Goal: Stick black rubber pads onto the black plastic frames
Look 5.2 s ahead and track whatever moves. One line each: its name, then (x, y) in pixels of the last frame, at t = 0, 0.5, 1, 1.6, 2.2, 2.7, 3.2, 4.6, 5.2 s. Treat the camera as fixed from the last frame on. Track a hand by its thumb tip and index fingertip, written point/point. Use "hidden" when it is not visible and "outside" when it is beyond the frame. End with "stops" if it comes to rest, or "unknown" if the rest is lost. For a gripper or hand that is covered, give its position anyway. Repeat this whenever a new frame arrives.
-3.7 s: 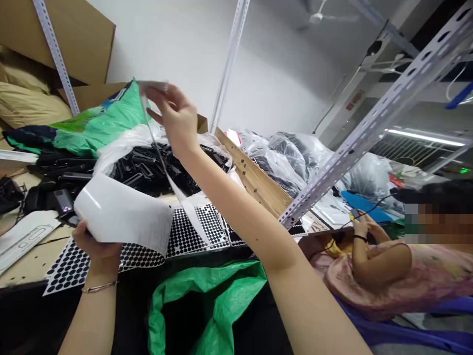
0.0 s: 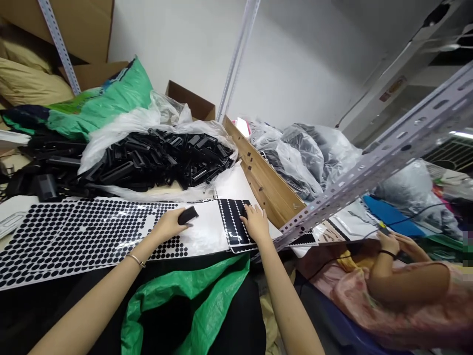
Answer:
black plastic frame: (188, 215) (163, 201) (176, 210) (183, 215) (180, 216) (185, 220) (184, 217) (183, 216) (194, 226)
left hand: (194, 225)/(189, 219) (171, 203)/(166, 196) (176, 207)/(180, 202) (188, 216)/(191, 212) (186, 220)/(188, 215) (189, 222)/(193, 220) (187, 215)/(190, 212) (189, 217)/(188, 212) (200, 227)/(198, 225)
right hand: (242, 215)/(241, 203) (179, 241)/(174, 239) (185, 220)/(185, 222) (188, 212)/(190, 216) (183, 215)/(189, 222) (192, 215)/(185, 208) (187, 214)/(189, 201) (248, 241)/(259, 235) (250, 242)/(257, 237)

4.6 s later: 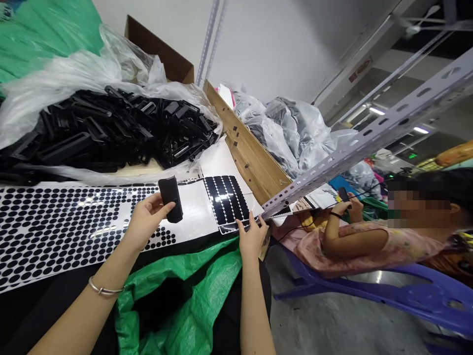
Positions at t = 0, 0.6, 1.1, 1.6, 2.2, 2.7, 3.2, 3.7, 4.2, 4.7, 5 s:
black plastic frame: (171, 199) (183, 209) (182, 206) (183, 207) (190, 209) (162, 202) (145, 201) (148, 204) stops
oblong black rubber pad: hidden hidden hidden (246, 223) (270, 208) (179, 188) (181, 196) (157, 211) stops
left hand: (178, 200)/(176, 194) (191, 209)/(188, 207) (189, 208)/(186, 205) (189, 207)/(187, 203) (188, 206)/(196, 204) (158, 196)/(173, 191) (147, 199)/(158, 196) (155, 204)/(159, 207) stops
right hand: (238, 217)/(248, 211) (240, 218)/(246, 212) (242, 218)/(245, 213) (243, 219)/(240, 221) (277, 211)/(275, 210) (188, 196)/(184, 187) (185, 192)/(181, 195) (158, 211)/(158, 217) stops

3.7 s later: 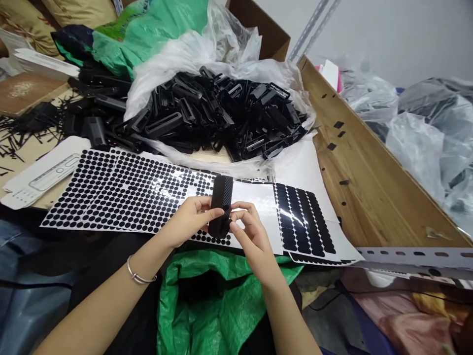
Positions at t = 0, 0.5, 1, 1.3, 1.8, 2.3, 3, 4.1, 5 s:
black plastic frame: (221, 206) (223, 207) (223, 206) (223, 206) (221, 204) (223, 207) outside hidden hidden
green woven sack: (220, 302) (220, 302) (220, 302) (220, 302) (220, 302) (220, 302) (213, 324) (243, 352) outside
left hand: (228, 210)/(229, 211) (231, 209)/(230, 213) (231, 211)/(229, 212) (231, 211)/(228, 212) (230, 210)/(230, 208) (231, 214)/(230, 212) (226, 285)/(230, 266) (201, 243)/(204, 242) (191, 305)/(197, 300)
right hand: (232, 220)/(229, 225) (233, 221)/(228, 224) (230, 221)/(228, 225) (229, 221)/(229, 225) (228, 219)/(236, 233) (220, 218)/(218, 199) (277, 352)/(246, 350) outside (221, 345)/(207, 308)

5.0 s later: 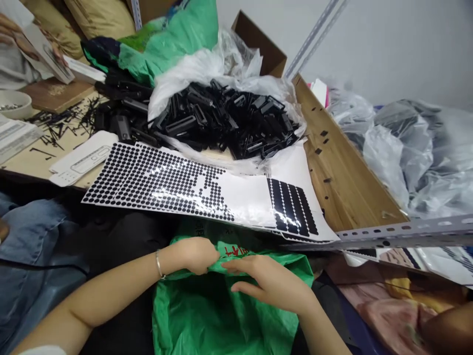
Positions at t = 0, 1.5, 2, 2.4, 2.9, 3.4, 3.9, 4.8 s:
black plastic frame: hidden hidden hidden (244, 165) (222, 175) (226, 176) (243, 193) (240, 188)
green woven sack: (231, 296) (258, 256) stops
left hand: (203, 269)/(207, 267) (226, 183)/(229, 182) (223, 180)/(227, 181) (234, 181)/(234, 172) (234, 176)/(223, 165) (236, 178)/(228, 177) (249, 200)/(243, 199) (247, 198)/(241, 197)
right hand: (231, 285)/(219, 265) (191, 111)/(196, 99) (221, 151)/(220, 134) (246, 149)/(245, 150) (253, 184)/(247, 182) (235, 212)/(232, 215) (255, 196)/(252, 199) (248, 192)/(251, 200)

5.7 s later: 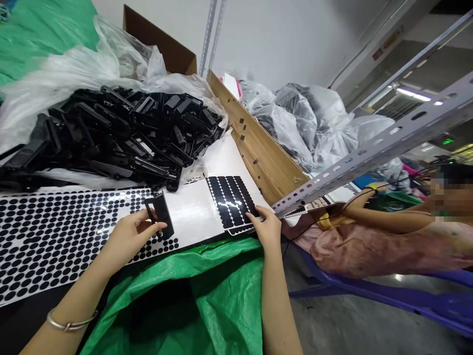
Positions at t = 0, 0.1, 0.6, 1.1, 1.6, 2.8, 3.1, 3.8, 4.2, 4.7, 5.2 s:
black plastic frame: (160, 217) (159, 216) (156, 208) (134, 220) (32, 321) (120, 234) (150, 187) (160, 209) (148, 202) (136, 202) (133, 202)
left hand: (166, 222)/(164, 219) (166, 223)/(163, 219) (165, 216)/(158, 212) (142, 223)/(137, 218) (44, 320)/(38, 325) (120, 233)/(121, 225) (154, 194)/(151, 187) (159, 213)/(161, 201) (150, 205)/(151, 197) (144, 207)/(138, 202) (140, 206)/(137, 202)
right hand: (248, 209)/(252, 205) (246, 213)/(253, 207) (247, 212)/(251, 213) (250, 213)/(247, 210) (247, 220)/(251, 209) (247, 205)/(251, 212) (250, 203)/(254, 212) (250, 209)/(252, 217) (247, 208)/(253, 213) (246, 207)/(254, 213) (251, 208)/(251, 212)

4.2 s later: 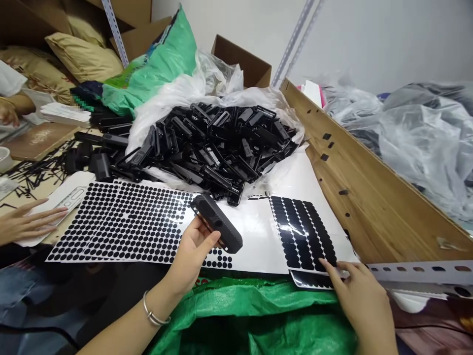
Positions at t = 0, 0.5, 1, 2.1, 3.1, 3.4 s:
black plastic frame: (217, 223) (208, 222) (206, 222) (210, 228) (209, 249) (208, 253)
oblong black rubber pad: hidden hidden (331, 263) (350, 276) (232, 245) (221, 236)
left hand: (219, 228)/(218, 217) (215, 230)/(209, 221) (214, 229)/(209, 221) (213, 227)/(217, 220) (216, 247)/(222, 223) (217, 250)/(225, 228)
right hand: (322, 257)/(330, 267) (323, 256)/(334, 269) (332, 262)/(329, 265) (344, 270)/(338, 264) (235, 241)/(234, 237) (226, 236)/(217, 228)

